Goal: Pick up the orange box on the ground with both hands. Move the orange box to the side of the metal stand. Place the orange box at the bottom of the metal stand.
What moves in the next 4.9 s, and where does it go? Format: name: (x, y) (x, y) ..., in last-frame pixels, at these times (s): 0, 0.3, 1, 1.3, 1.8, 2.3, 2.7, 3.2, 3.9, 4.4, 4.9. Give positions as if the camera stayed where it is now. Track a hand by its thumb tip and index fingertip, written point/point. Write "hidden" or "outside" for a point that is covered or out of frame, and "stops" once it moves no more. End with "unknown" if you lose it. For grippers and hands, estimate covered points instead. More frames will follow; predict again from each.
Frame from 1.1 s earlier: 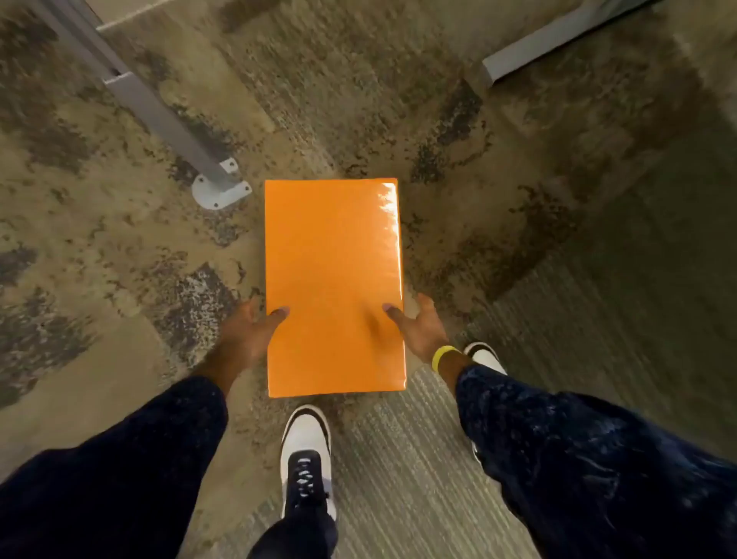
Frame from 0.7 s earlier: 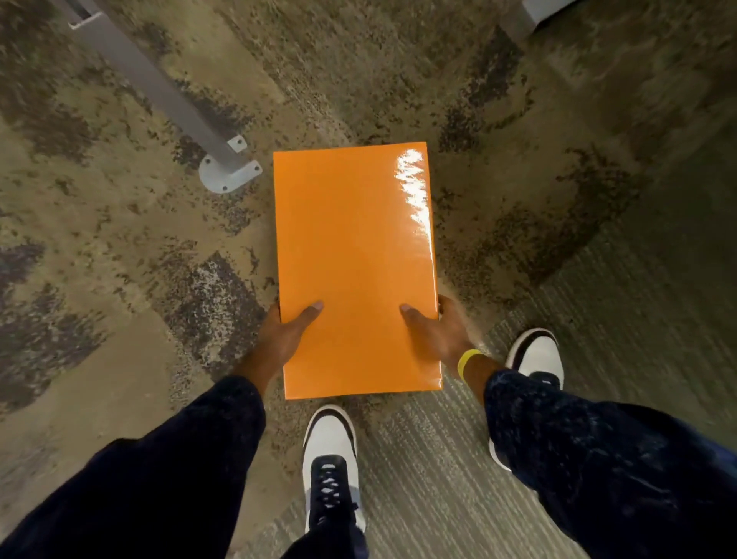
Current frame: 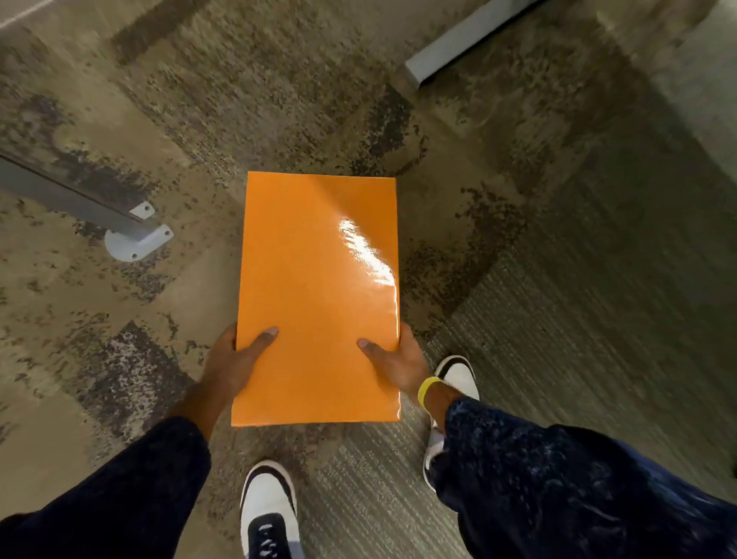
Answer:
orange box: (319, 297) (387, 223) (479, 131) (485, 123) (487, 121) (499, 109) (499, 109) (499, 109) (493, 113) (510, 75) (513, 64)
left hand: (279, 320)/(264, 315) (347, 258)/(323, 248) (439, 152)/(423, 122) (447, 131)/(433, 105) (439, 132)/(424, 104) (450, 140)/(449, 86) (475, 126)/(475, 75) (469, 124)/(467, 75) (442, 138)/(421, 98) (464, 83)/(452, 49) (471, 68)/(459, 35)
right hand: (362, 336)/(388, 322) (422, 277)/(443, 268) (494, 183)/(502, 193) (495, 171)/(500, 186) (496, 173)/(511, 185) (475, 181)/(518, 159) (469, 178)/(512, 153) (478, 163)/(524, 142) (475, 169)/(523, 175) (493, 128)/(527, 135) (504, 104)/(540, 122)

